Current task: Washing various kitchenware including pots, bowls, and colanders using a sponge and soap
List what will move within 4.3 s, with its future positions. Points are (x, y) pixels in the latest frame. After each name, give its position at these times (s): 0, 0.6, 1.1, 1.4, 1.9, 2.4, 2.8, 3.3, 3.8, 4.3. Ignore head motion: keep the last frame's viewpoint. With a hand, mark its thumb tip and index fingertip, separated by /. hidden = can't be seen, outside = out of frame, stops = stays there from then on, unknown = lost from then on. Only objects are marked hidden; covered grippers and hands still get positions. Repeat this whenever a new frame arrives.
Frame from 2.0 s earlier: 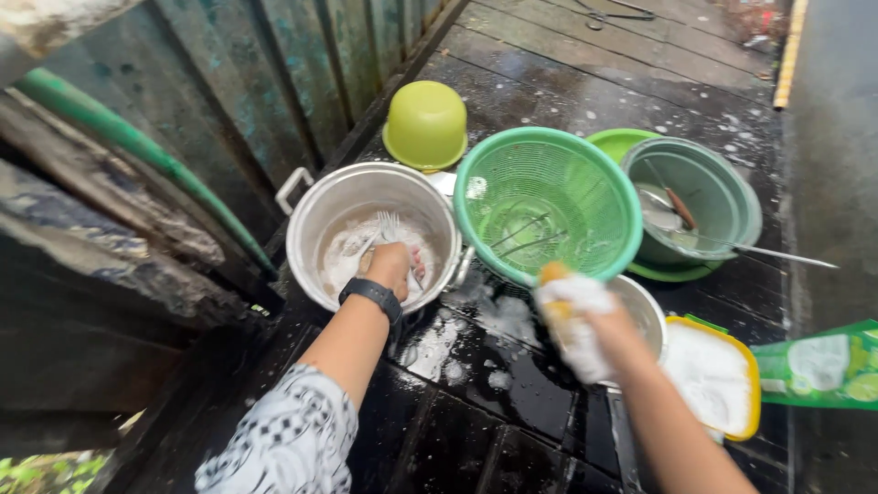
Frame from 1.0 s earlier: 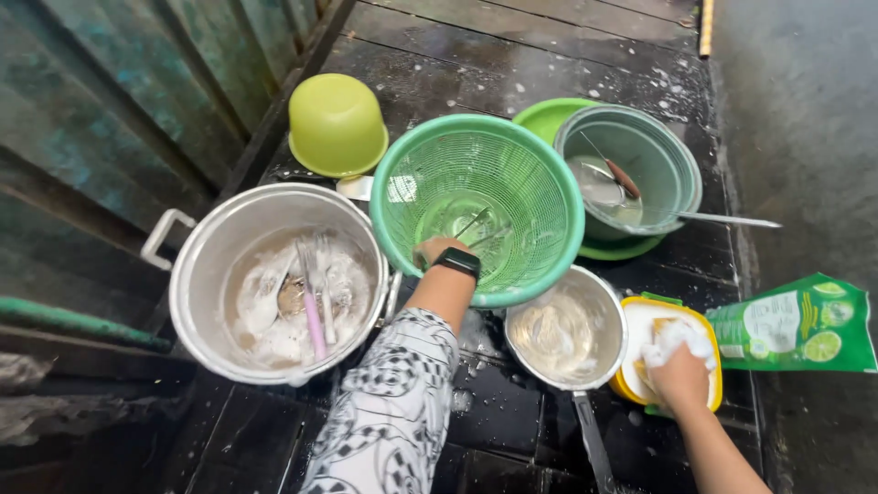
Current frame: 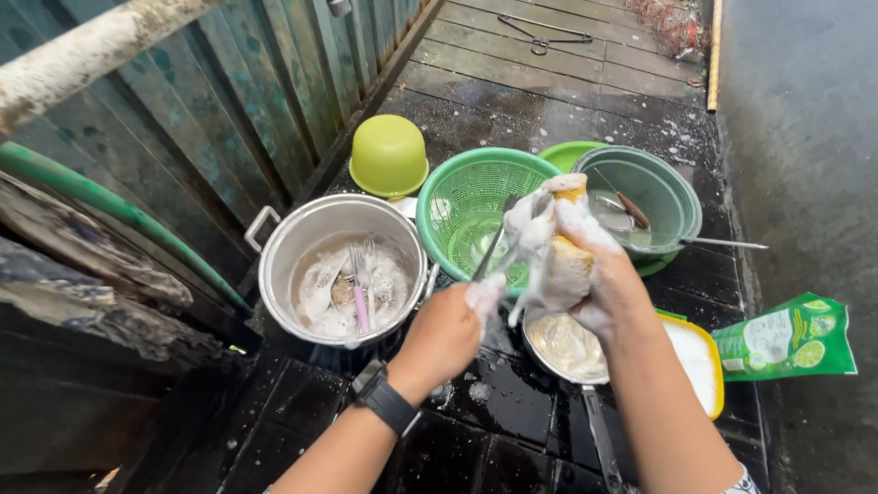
yellow soapy sponge: (565, 240) (553, 230) (516, 256) (503, 287) (654, 282) (674, 356) (673, 354) (671, 347) (673, 255) (434, 230)
green plastic colander: (494, 220) (494, 220) (494, 220) (494, 220) (494, 220) (503, 214) (503, 243) stops
small clear bowl: hidden hidden hidden hidden (494, 237) (494, 237) (501, 250) (509, 267) (493, 216) (421, 232)
bunch of metal forks and spoons: (499, 247) (509, 253) (515, 235) (451, 239) (399, 261) (358, 278) stops
left hand: (493, 293)/(497, 293) (495, 285)/(482, 337) (511, 285)/(522, 300) (448, 294)/(453, 294) (394, 272)/(382, 270) (522, 279)/(514, 282) (497, 269)/(482, 267) (498, 247)/(501, 245) (477, 214)/(468, 187) (420, 218)/(426, 204)
right hand: (566, 215)/(550, 206) (534, 232)/(530, 221) (546, 226)/(522, 231) (503, 274)/(503, 269) (659, 253)/(648, 258) (663, 354)/(680, 352) (661, 356)/(682, 354) (654, 355)/(689, 330) (661, 253)/(677, 214) (450, 257)/(450, 239)

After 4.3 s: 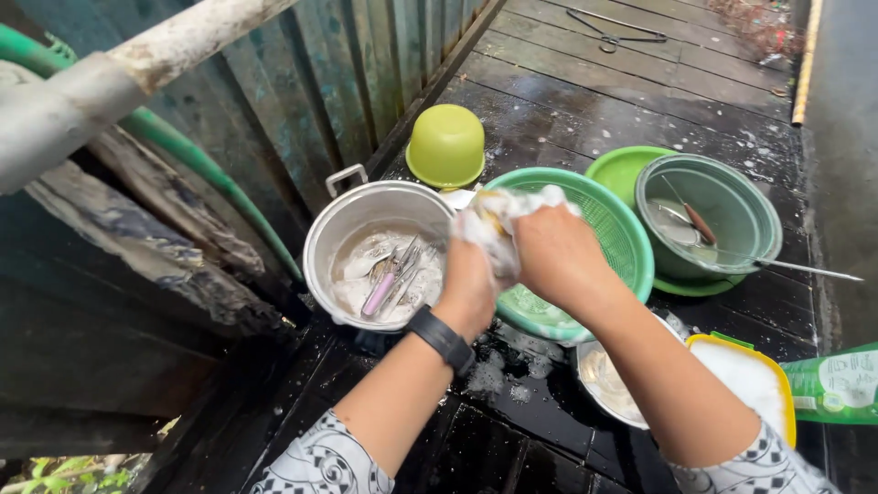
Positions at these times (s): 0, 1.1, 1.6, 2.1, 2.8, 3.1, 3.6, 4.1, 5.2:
yellow soapy sponge: (494, 226) (486, 233) (492, 201) (495, 207) (648, 241) (745, 282) (733, 386) (730, 380) (549, 214)
small clear bowl: (480, 226) (464, 225) (470, 215) (471, 207) (409, 274) (413, 278) (420, 285) stops
large clear bowl: (541, 280) (541, 280) (541, 280) (541, 280) (541, 280) (541, 280) (536, 275) (554, 265) (527, 234)
left hand: (482, 212)/(487, 199) (463, 203)/(484, 197) (466, 213)/(481, 204) (455, 181)/(483, 178) (418, 275)/(412, 271) (484, 240)/(477, 235) (514, 267)/(505, 272) (552, 245)/(560, 236) (471, 230)/(480, 214)
right hand: (509, 255)/(509, 237) (474, 277)/(457, 252) (483, 216)/(474, 205) (486, 240)/(482, 205) (640, 243)/(651, 236) (760, 277)/(759, 271) (726, 384)/(747, 377) (704, 397)/(744, 363) (551, 238)/(547, 220)

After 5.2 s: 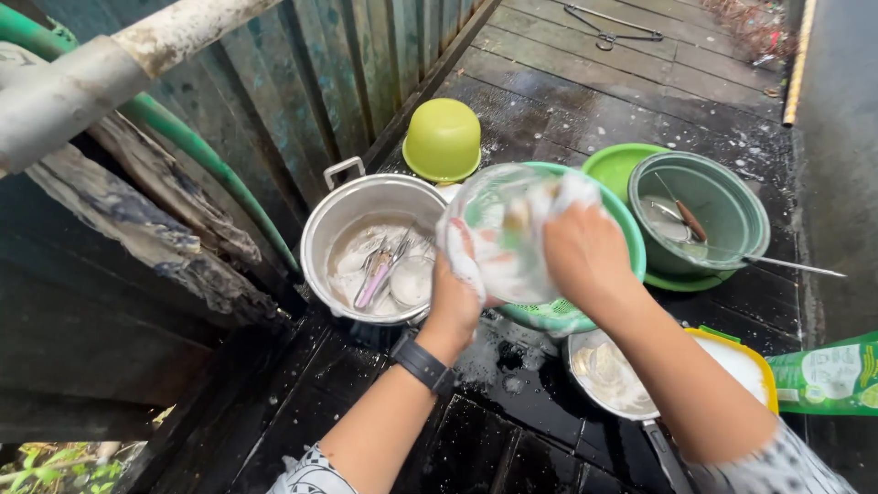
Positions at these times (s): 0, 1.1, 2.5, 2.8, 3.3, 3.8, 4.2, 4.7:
yellow soapy sponge: (532, 214) (458, 210) (623, 79) (613, 139) (439, 154) (487, 113) (566, 122) (564, 149)
large clear bowl: (510, 233) (485, 194) (581, 73) (521, 188) (468, 162) (503, 171) (490, 171) (514, 179)
left hand: (456, 229)/(466, 214) (424, 211)/(442, 191) (417, 60)/(500, 30) (433, 146)/(458, 141) (391, 142)/(413, 135) (438, 145)/(468, 131) (401, 163)/(441, 148) (420, 155)/(469, 137)
right hand: (534, 238)/(530, 220) (463, 237)/(458, 209) (566, 52)/(536, 23) (583, 132)/(604, 124) (448, 187)/(416, 163) (430, 148)/(450, 155) (554, 119)/(555, 78) (577, 128)/(547, 120)

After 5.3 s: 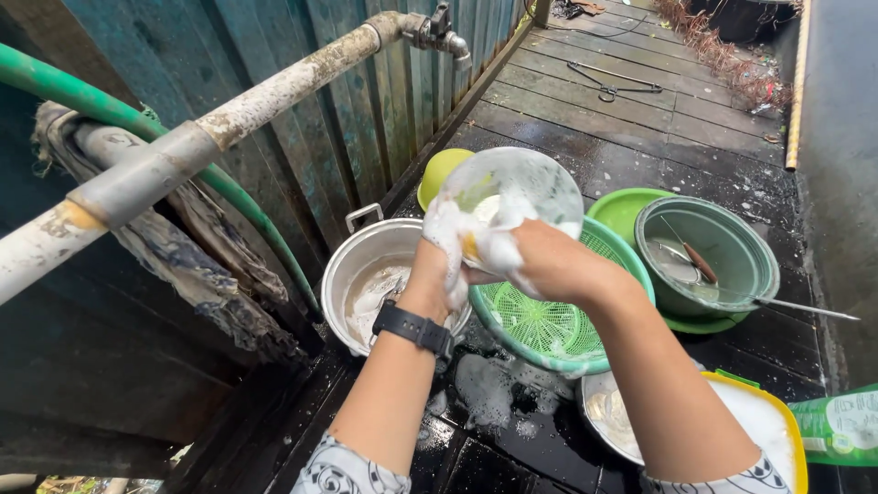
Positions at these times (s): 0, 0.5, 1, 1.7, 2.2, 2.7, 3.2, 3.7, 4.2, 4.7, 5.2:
yellow soapy sponge: (486, 244) (498, 229) (527, 171) (585, 233) (679, 249) (765, 423) (737, 426) (759, 390) (780, 371) (760, 311) (736, 364)
green plastic colander: (560, 295) (560, 295) (560, 295) (560, 295) (560, 295) (560, 295) (572, 277) (598, 248) (600, 249) (665, 217) (642, 236)
large clear bowl: (510, 209) (466, 209) (501, 223) (369, 278) (386, 300) (395, 305) stops
left hand: (450, 190)/(469, 185) (423, 194)/(439, 183) (457, 216)/(453, 199) (366, 282)/(363, 277) (386, 314)/(386, 314) (454, 285)/(451, 261) (544, 330)/(536, 336) (531, 311)/(530, 243) (523, 310)/(534, 246) (530, 275)/(552, 213) (488, 236)/(521, 245)
right hand: (488, 269)/(484, 260) (505, 253)/(490, 233) (508, 212)/(497, 205) (576, 236)/(582, 229) (674, 238)/(687, 235) (761, 402)/(776, 424) (723, 401)/(764, 415) (744, 377)/(780, 382) (766, 360)/(801, 367) (844, 274)/(746, 242) (748, 339)/(715, 291)

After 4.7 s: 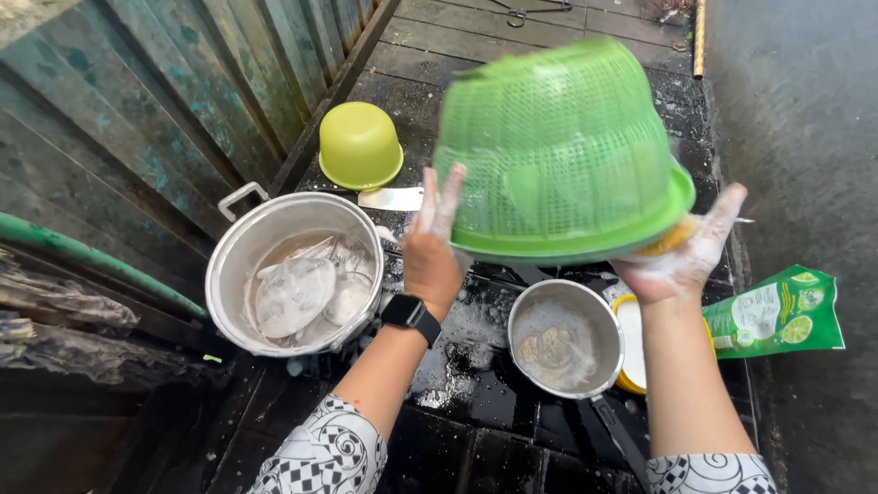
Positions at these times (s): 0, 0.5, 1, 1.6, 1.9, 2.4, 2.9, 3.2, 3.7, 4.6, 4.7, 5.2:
yellow soapy sponge: (668, 242) (647, 302) (680, 270) (656, 333) (732, 231) (612, 197) (589, 211) (582, 103) (567, 108) (638, 164) (582, 216) (573, 118)
green plastic colander: (560, 158) (537, 184) (507, 245) (511, 193) (496, 208) (492, 219) (475, 221) (515, 232) (480, 200) (491, 202) (469, 177) (524, 230)
left hand: (440, 239)/(447, 168) (382, 206)/(427, 207) (421, 254)/(429, 254) (387, 247)/(397, 246) (375, 258)/(390, 251) (368, 243)/(385, 239) (355, 248)/(374, 242) (411, 239)/(432, 248) (414, 206)/(434, 208) (367, 248)/(397, 236) (359, 247)/(376, 246) (418, 234)/(427, 242)
right hand: (742, 191)/(650, 170) (657, 274)/(622, 229) (707, 254)/(680, 247) (645, 355)/(667, 303) (715, 240)/(719, 216) (610, 211)/(580, 191) (588, 222)/(559, 203) (588, 107)/(576, 73) (557, 141)/(534, 104) (623, 174)/(633, 158) (589, 222)/(589, 192) (567, 114)/(557, 107)

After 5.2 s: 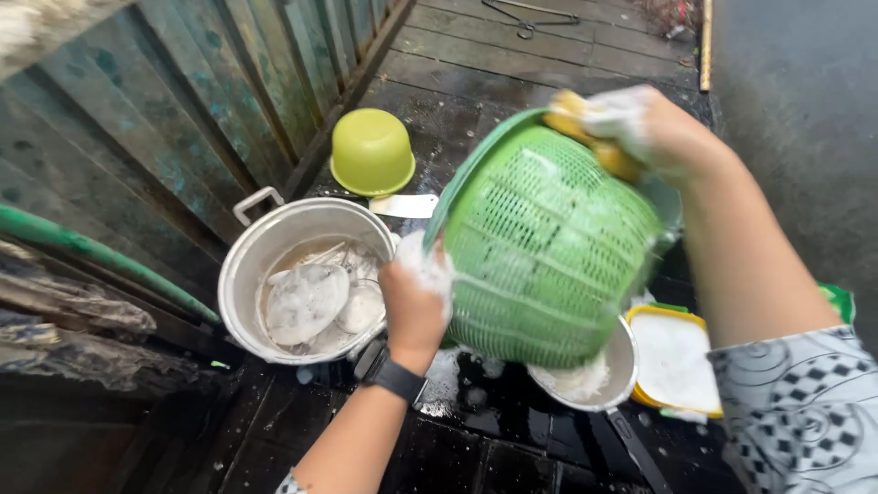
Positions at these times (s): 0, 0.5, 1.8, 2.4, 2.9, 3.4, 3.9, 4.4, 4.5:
yellow soapy sponge: (593, 130) (650, 211) (632, 263) (534, 282) (536, 261) (507, 324) (624, 259) (649, 460) (650, 464)
green plastic colander: (546, 240) (512, 188) (482, 197) (526, 243) (496, 211) (517, 218) (485, 165) (504, 229) (501, 240)
left hand: (437, 240)/(444, 249) (546, 288)/(523, 268) (430, 286)/(370, 219) (446, 308)/(431, 268) (434, 306)/(424, 280) (443, 312)/(431, 269) (445, 287)/(444, 278) (470, 300)/(468, 296) (472, 308)/(448, 291)
right hand: (587, 126)/(577, 119) (669, 167)/(638, 167) (623, 271)/(640, 245) (537, 320)/(510, 290) (537, 295)/(529, 280) (492, 338)/(507, 335) (638, 248)/(645, 217) (613, 455)/(649, 452) (621, 457)/(640, 449)

